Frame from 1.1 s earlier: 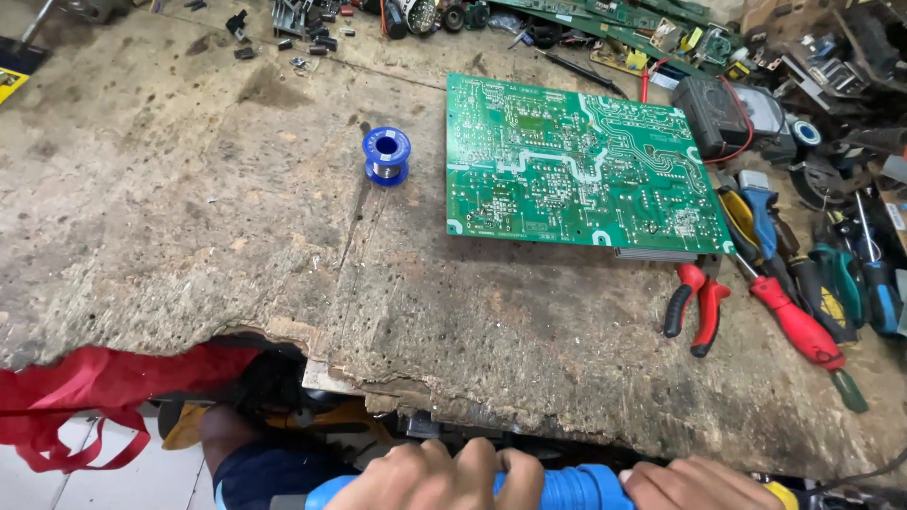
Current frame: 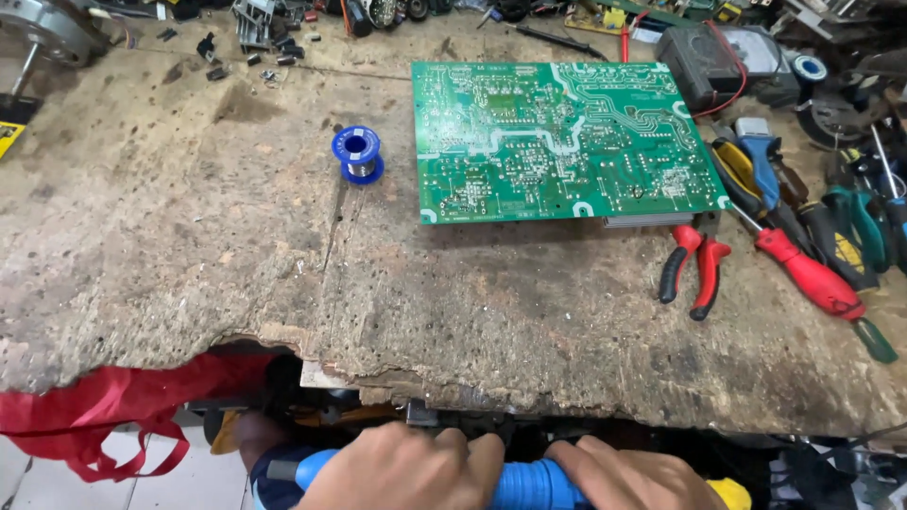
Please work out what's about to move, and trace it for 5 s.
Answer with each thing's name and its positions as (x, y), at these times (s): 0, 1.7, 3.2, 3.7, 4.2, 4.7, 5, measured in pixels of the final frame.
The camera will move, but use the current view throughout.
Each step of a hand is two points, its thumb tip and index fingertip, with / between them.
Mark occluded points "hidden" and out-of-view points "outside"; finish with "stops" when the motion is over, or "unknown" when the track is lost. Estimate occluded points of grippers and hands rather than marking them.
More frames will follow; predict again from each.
blue desoldering pump: (522, 484) outside (519, 408) (524, 364) (581, 257) (545, 248) (541, 249)
left hand: (468, 461)/(459, 474) (558, 491)/outside (516, 443)/(462, 407) (523, 406)/(472, 356) (623, 320)/(553, 228) (576, 276)/(542, 282) (568, 272)/(553, 271)
right hand: outside/(546, 449) outside (552, 440)/(572, 371) (549, 423)/(575, 337) (602, 312)/(557, 288) (566, 297)/(516, 298) (567, 296)/(521, 314)

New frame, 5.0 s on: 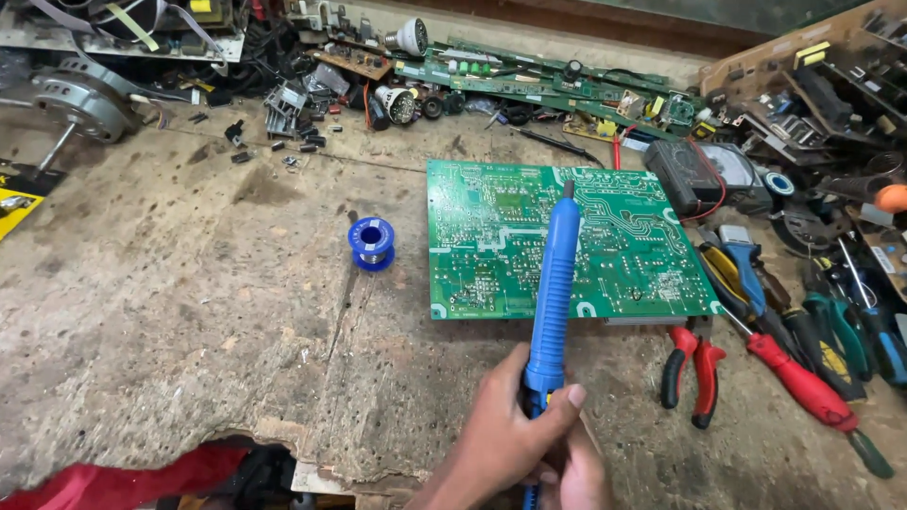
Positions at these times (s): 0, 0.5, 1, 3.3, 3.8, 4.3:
blue desoldering pump: (547, 351) (539, 350) (539, 357) (273, 306) (233, 240) (309, 318)
left hand: (580, 389)/(561, 380) (568, 372)/(547, 380) (543, 370)/(539, 399) (261, 271)/(242, 264) (214, 198)/(191, 187) outside/(193, 485)
right hand: (571, 397)/(524, 413) (577, 392)/(540, 412) (561, 392)/(542, 426) unknown

